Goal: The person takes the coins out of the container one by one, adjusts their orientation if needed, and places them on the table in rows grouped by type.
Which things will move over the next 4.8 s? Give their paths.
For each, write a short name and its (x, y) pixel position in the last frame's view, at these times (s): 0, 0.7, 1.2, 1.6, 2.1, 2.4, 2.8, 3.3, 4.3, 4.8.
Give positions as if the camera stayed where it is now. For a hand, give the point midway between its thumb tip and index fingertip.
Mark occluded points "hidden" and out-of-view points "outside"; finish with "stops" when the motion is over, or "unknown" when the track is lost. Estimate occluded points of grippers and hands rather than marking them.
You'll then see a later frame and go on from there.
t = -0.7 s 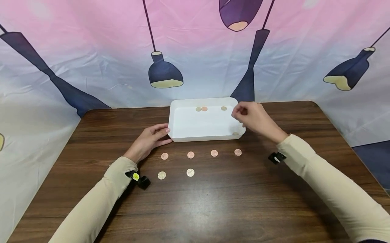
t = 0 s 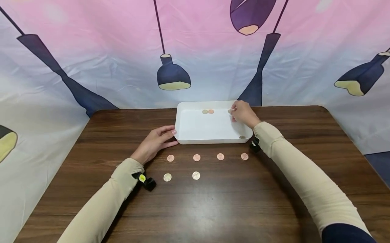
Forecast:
gold coin: (230, 111) (227, 114) (220, 122) (219, 122) (219, 122) (220, 122) (221, 122) (221, 123) (225, 126) (228, 147)
right hand: (226, 111) (222, 115) (218, 121) (215, 122) (214, 123) (216, 123) (214, 124) (216, 124) (220, 128) (223, 150)

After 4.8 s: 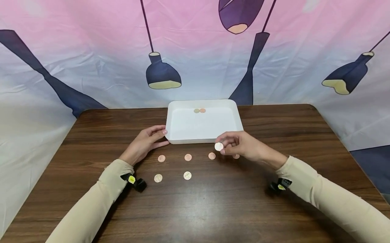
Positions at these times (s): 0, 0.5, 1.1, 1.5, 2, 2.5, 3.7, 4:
gold coin: (219, 146) (216, 172) stops
gold coin: (233, 136) (233, 136) (233, 136) (233, 136) (233, 136) (234, 136) (213, 126) (213, 126)
right hand: (214, 149) (211, 175) (210, 175) (210, 176) (219, 139) (229, 133) (208, 127) (208, 127)

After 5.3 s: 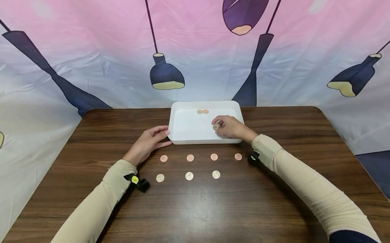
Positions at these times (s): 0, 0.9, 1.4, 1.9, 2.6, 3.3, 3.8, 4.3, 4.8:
gold coin: (216, 127) (219, 125) (234, 130) (248, 160) (243, 171) stops
right hand: (210, 128) (214, 126) (227, 132) (241, 160) (241, 171) (242, 172) (243, 173) (242, 172) (241, 136)

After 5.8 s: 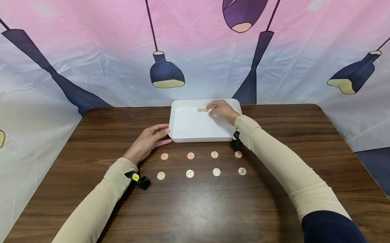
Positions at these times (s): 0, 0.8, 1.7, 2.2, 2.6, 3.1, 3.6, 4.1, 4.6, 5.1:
copper coin: (205, 109) (203, 116) (203, 115) (202, 115) (203, 115) (203, 116) (203, 116) (203, 117) (204, 120) (214, 118)
right hand: (203, 111) (197, 114) (198, 116) (196, 116) (196, 116) (196, 116) (196, 116) (197, 117) (199, 121) (210, 119)

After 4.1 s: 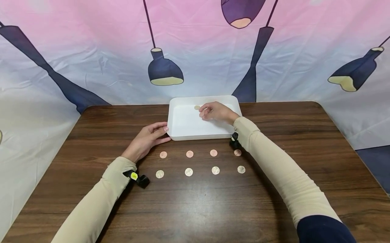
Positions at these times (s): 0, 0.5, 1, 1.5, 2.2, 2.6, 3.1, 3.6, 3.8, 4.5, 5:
copper coin: (202, 115) (203, 118) (213, 116) (233, 123) (253, 145) (254, 151) (260, 150) (261, 150) (261, 150) (261, 151) hidden
right hand: (196, 115) (198, 119) (209, 117) (229, 124) (249, 148) (250, 153) (254, 152) (257, 152) (257, 150) (230, 107) (200, 103)

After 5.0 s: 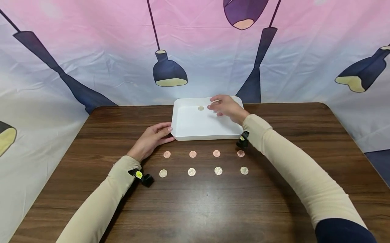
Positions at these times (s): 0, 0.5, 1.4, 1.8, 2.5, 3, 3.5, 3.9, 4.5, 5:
gold coin: (201, 108) (201, 108) (208, 118) (208, 117) (209, 120) (209, 124) stops
right hand: (204, 104) (197, 110) (203, 117) (203, 117) (204, 120) (204, 124) stops

